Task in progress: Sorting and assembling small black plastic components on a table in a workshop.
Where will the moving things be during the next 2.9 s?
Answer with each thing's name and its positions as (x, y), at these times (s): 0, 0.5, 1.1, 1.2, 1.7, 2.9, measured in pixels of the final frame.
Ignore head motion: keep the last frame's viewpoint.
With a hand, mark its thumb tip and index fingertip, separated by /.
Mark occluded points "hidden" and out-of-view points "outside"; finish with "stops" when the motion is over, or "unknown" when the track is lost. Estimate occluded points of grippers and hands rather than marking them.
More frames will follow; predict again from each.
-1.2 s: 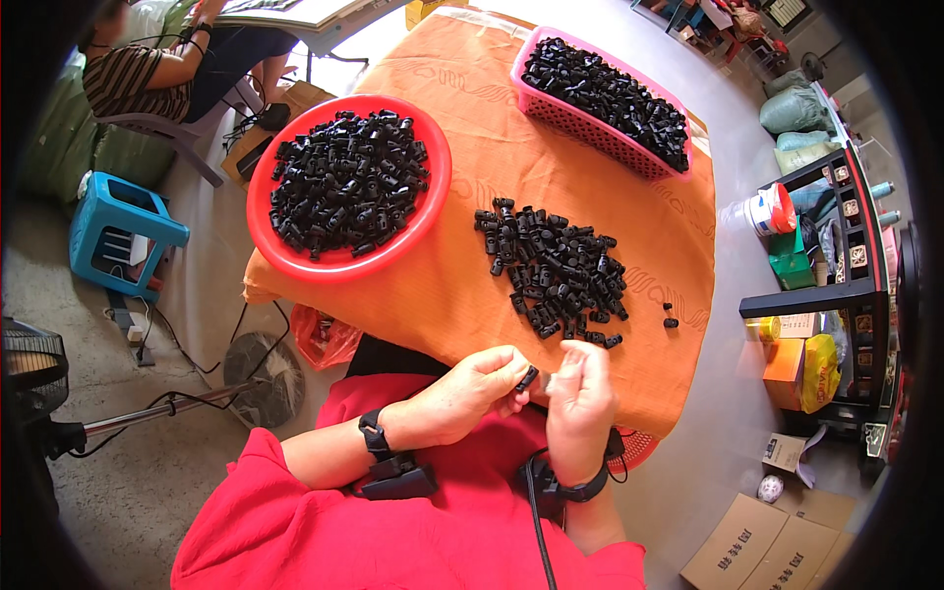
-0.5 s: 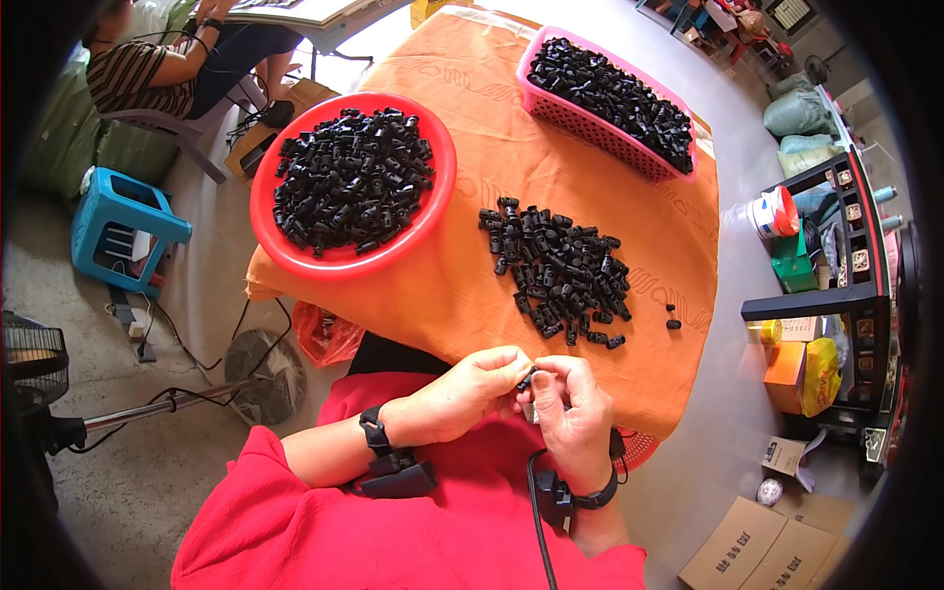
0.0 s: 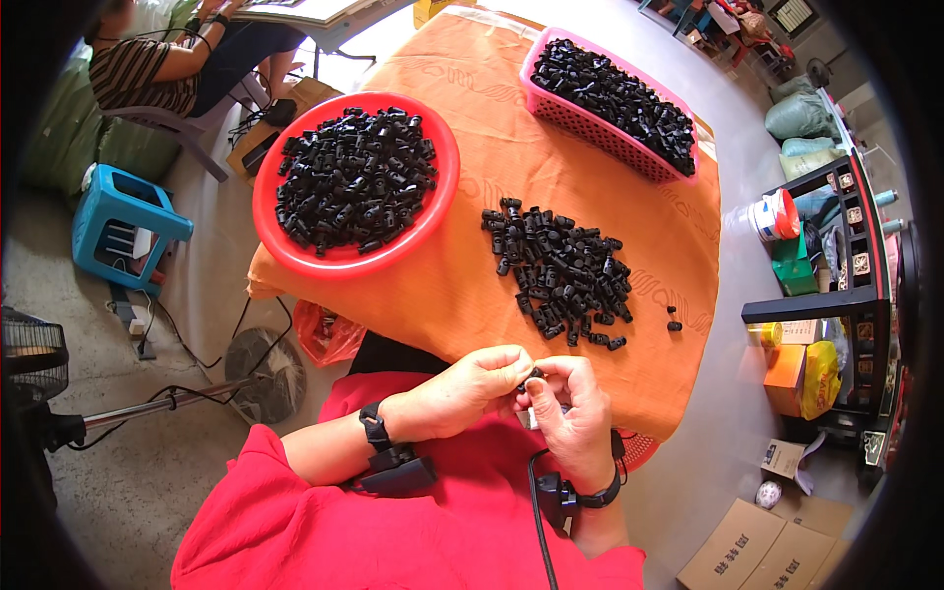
small black plastic component: (529, 379) (505, 326) (501, 348) (501, 352) (498, 370) (499, 391)
small black plastic component: hidden hidden (530, 310) (528, 307) (544, 356) (542, 377)
small silvery-white tool: (528, 417) (568, 397) (567, 396) (565, 395) (537, 418) (540, 421)
left hand: (525, 361)/(531, 382) (505, 304)/(520, 318) (523, 317)/(527, 300) (524, 318)/(527, 299) (532, 346)/(539, 360) (534, 362)/(529, 384)
right hand: (540, 378)/(539, 373) (580, 363)/(573, 356) (578, 361)/(572, 355) (577, 361)/(571, 356) (544, 384)/(561, 348) (543, 385)/(555, 365)

